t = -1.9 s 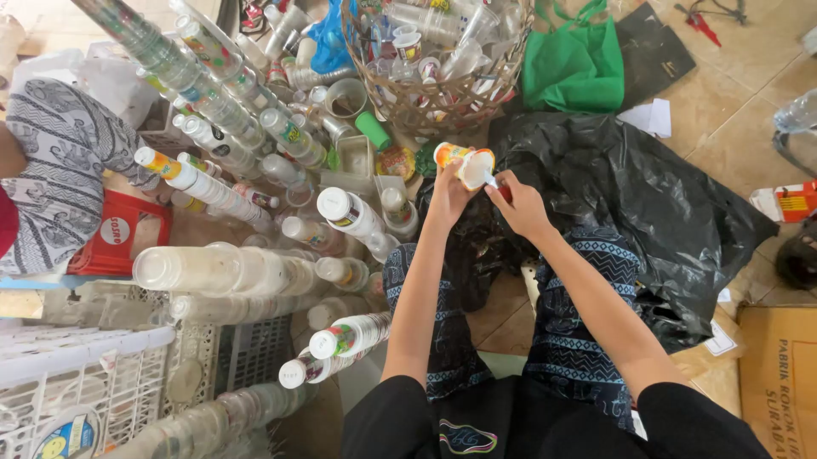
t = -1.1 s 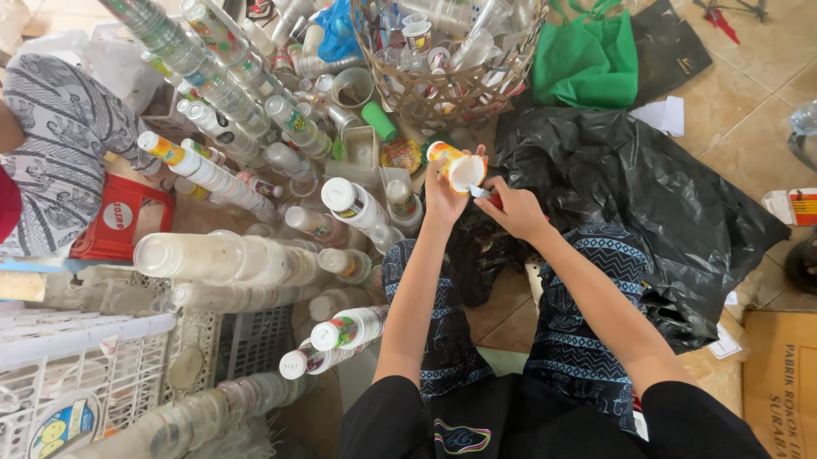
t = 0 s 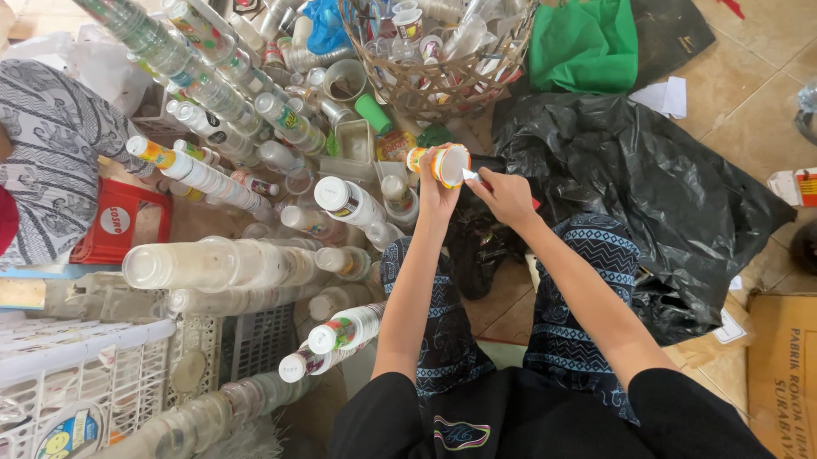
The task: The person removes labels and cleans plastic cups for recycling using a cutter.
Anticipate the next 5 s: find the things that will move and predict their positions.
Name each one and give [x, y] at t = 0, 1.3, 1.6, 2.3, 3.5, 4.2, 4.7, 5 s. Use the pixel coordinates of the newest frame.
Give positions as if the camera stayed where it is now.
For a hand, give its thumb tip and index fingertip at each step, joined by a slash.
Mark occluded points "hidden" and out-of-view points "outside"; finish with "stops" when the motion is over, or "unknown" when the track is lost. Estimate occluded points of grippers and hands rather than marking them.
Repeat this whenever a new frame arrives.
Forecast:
orange-labelled white plastic cup: [438, 163] [309, 290] [263, 383] [308, 342] [290, 363] stops
red box cutter: [492, 186] [506, 151] [487, 174] [487, 175] [518, 199] [525, 166] [423, 133] [393, 130]
woven basket of plastic cups: [438, 48] [438, 48] [438, 48] [438, 48] [438, 48] [438, 48] [438, 48] [442, 32]
left hand: [430, 149]/[444, 145] [334, 271]/[303, 271] [279, 350]/[244, 368] [313, 323]/[298, 331] [499, 230]/[479, 211] [532, 189]/[532, 189] [440, 130]/[444, 151] [407, 126]/[417, 144]
right hand: [467, 182]/[485, 186] [503, 146]/[513, 168] [476, 174]/[494, 185] [479, 178]/[497, 188] [511, 162]/[514, 184] [514, 153]/[519, 156] [520, 73]/[526, 74] [447, 89]/[447, 66]

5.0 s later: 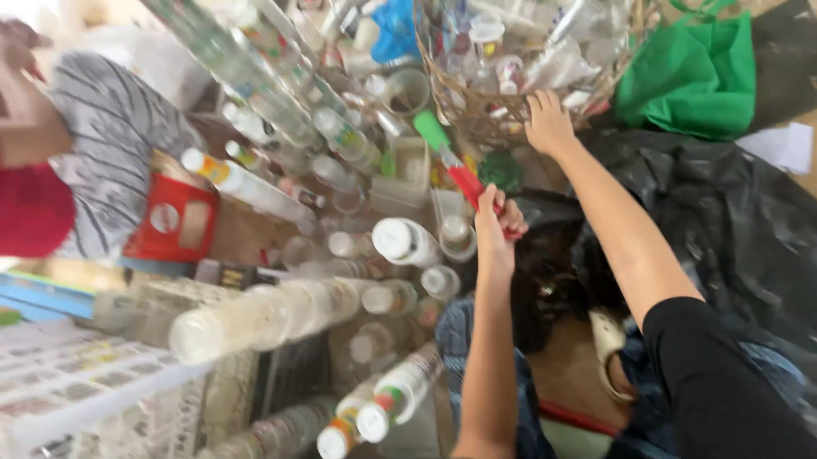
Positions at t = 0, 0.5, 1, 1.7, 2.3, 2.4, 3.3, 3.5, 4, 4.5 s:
red box cutter: [472, 189] [476, 186] [462, 187] [447, 190] [457, 192] [456, 192] [483, 194] [505, 198] [513, 222] [493, 227]
woven basket of plastic cups: [526, 64] [531, 77] [530, 97] [518, 101] stops
purple-labelled small plastic cup: [508, 73] [508, 73] [508, 73] [500, 100] [488, 128] stops
large clear plastic cup: [557, 64] [557, 64] [557, 64] [557, 64] [557, 64] [557, 64] [557, 64] [557, 64] [538, 139] [527, 149]
left hand: [489, 187]/[498, 208] [497, 182]/[502, 201] [487, 186]/[490, 203] [472, 189]/[477, 204] [482, 190]/[487, 206] [480, 190]/[485, 206] [506, 198]/[507, 220] [525, 210]/[524, 226] [529, 236]/[532, 241] [493, 237]/[490, 247]
right hand: [523, 125]/[527, 100] [530, 149]/[532, 122] [522, 167]/[523, 161] [501, 122]/[501, 117] [542, 146]/[555, 140] [542, 148]/[548, 139] [671, 288]/[673, 265] [674, 359]/[670, 339] [576, 135]/[568, 127] [539, 142]/[540, 140]

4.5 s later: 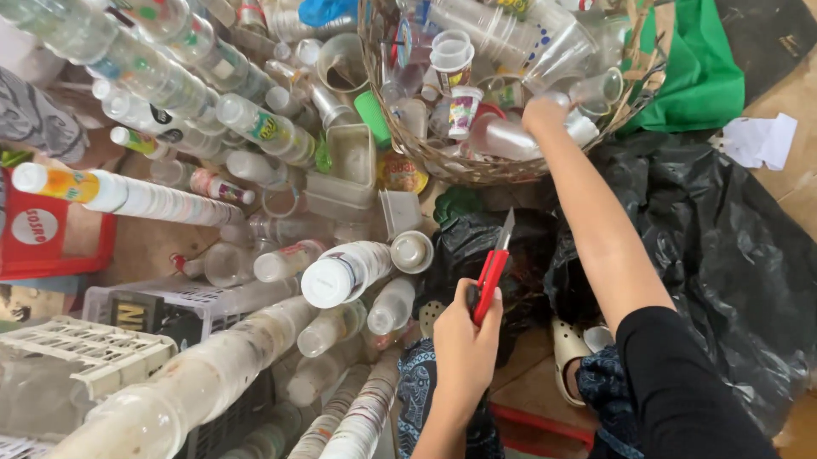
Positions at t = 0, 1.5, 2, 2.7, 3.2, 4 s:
red box cutter: [492, 274] [508, 283] [507, 285] [511, 286] [533, 288] [509, 414]
green-labelled white plastic cup: hidden hidden hidden hidden [619, 56] [604, 427]
left hand: [493, 290]/[486, 298] [508, 304]/[488, 303] [506, 305]/[488, 303] [514, 307]/[494, 304] [536, 314]/[508, 305] [585, 445]/[519, 419]
right hand: [533, 124]/[535, 121] [529, 83]/[526, 69] [524, 88]/[523, 77] [533, 95]/[542, 87] [636, 77]/[678, 71] outside

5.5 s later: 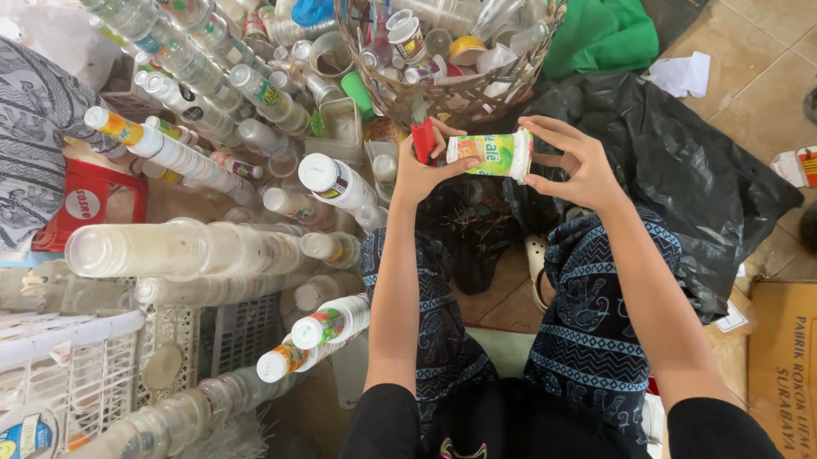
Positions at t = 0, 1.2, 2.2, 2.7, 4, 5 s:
red box cutter: [423, 136] [430, 130] [439, 124] [556, 136] [593, 155] [547, 152]
green-labelled white plastic cup: [490, 154] [493, 143] [549, 224] [569, 252] stops
orange-labelled white plastic cup: hidden hidden hidden hidden [645, 253] [641, 208]
left hand: [471, 164]/[431, 158] [474, 152]/[437, 151] [457, 133]/[452, 146] [562, 144]/[542, 157] [570, 162]/[566, 145] [536, 165]/[526, 155]
right hand: [527, 180]/[524, 125] [533, 170]/[532, 157] [591, 173]/[583, 176] [597, 229]/[589, 222] [628, 272]/[652, 250] [657, 220]/[670, 205]

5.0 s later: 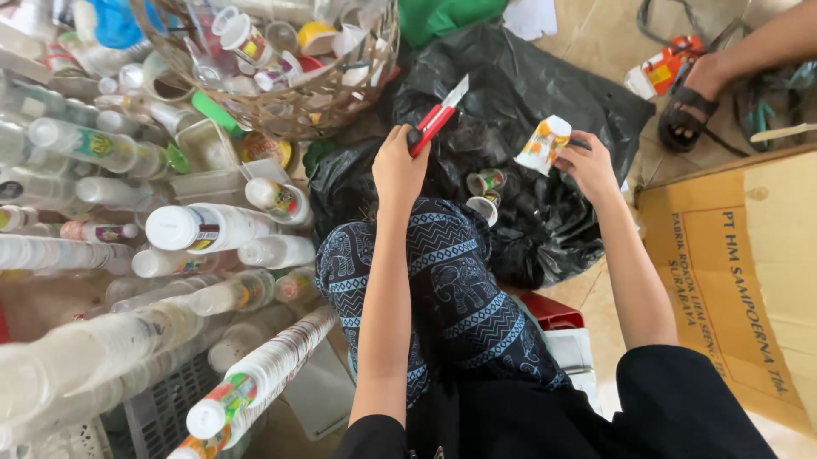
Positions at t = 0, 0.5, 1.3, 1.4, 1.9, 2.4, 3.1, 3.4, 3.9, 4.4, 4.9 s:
red box cutter: [434, 122] [396, 147] [379, 151] [398, 148] [434, 148] [415, 153] [369, 179] [398, 143] [440, 116] [450, 117] [446, 129]
orange-labelled white plastic cup: [544, 144] [471, 131] [568, 138] [563, 134] [557, 128] [491, 88] [406, 135] [399, 121] [408, 118] [409, 153] [392, 159]
left hand: [427, 139]/[415, 132] [408, 151]/[406, 151] [387, 155]/[380, 157] [404, 154]/[395, 151] [429, 161]/[419, 155] [422, 156]/[412, 147] [413, 168]/[377, 172] [411, 150]/[383, 148] [425, 145]/[392, 124] [424, 177]/[403, 138] [343, 151]/[352, 120]
right hand: [560, 152]/[568, 134] [490, 120]/[462, 118] [582, 138]/[591, 134] [579, 137]/[588, 132] [572, 138]/[575, 135] [499, 102]/[488, 95] [420, 144]/[412, 144] [391, 172]/[402, 140] [428, 122]/[420, 106] [416, 148]/[422, 109] [428, 138]/[425, 137]

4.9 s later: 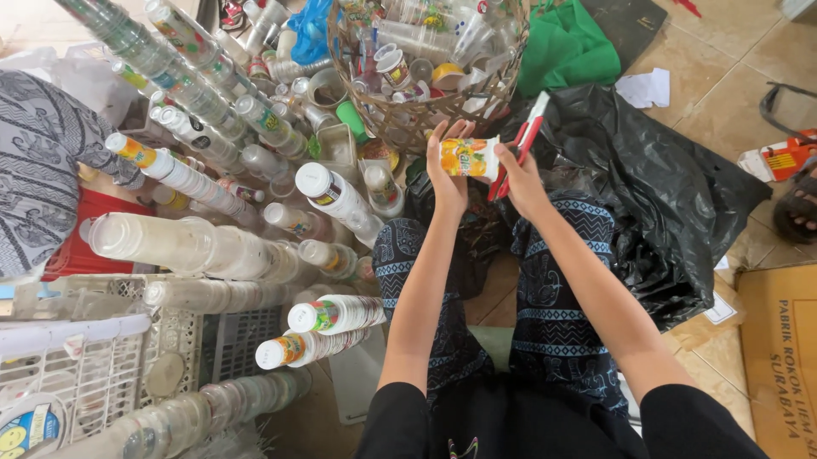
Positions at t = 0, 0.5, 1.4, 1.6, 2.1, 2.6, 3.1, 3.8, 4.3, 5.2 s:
red box cutter: [520, 144] [518, 149] [536, 144] [527, 152] [517, 170] [495, 191] [492, 189] [493, 180] stops
orange-labelled white plastic cup: [468, 158] [461, 164] [468, 150] [456, 150] [438, 151] [427, 166] [432, 170] [434, 163] [433, 167] [431, 172]
left hand: [433, 139]/[445, 121] [422, 141]/[435, 148] [438, 140]/[449, 127] [463, 135]/[454, 129] [454, 144]/[416, 132] [436, 151]/[407, 148] [434, 153]/[400, 158] [442, 149]/[413, 150] [439, 155]/[408, 156] [437, 158]/[407, 161]
right hand: [503, 148]/[500, 149] [480, 168]/[499, 163] [479, 177]/[512, 153] [478, 183]/[502, 147] [525, 164]/[504, 159] [489, 198]/[487, 174] [482, 196]/[488, 181] [485, 179]/[487, 176] [485, 180]/[483, 181] [485, 182]/[483, 188]

